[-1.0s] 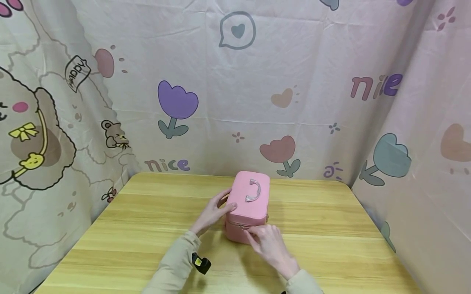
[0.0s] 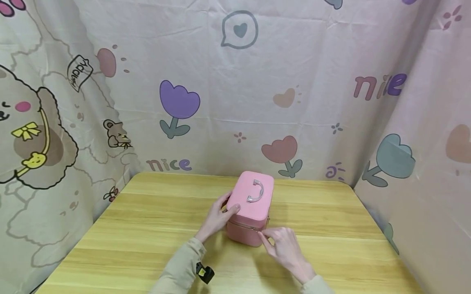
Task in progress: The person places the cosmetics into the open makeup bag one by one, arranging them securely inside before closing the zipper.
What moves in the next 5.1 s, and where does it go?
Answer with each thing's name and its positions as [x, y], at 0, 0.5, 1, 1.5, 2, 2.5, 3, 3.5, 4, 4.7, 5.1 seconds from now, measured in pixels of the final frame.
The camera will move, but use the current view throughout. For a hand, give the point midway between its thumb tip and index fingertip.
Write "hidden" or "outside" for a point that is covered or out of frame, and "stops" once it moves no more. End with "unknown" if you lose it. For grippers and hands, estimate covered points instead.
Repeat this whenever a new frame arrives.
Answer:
right hand: [256, 240] [252, 238] [251, 238] [245, 238] [243, 239] [245, 240] [253, 241] [260, 234] [261, 233] [268, 226] [262, 213]

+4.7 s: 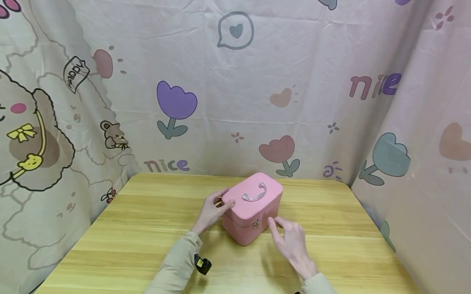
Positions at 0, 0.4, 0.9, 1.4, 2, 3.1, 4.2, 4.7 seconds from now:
left hand: [226, 196] [226, 196] [227, 197] [227, 199] [224, 199] [224, 202] [224, 181] [224, 181]
right hand: [265, 225] [260, 213] [259, 213] [257, 212] [257, 211] [259, 206] [264, 203] [261, 207]

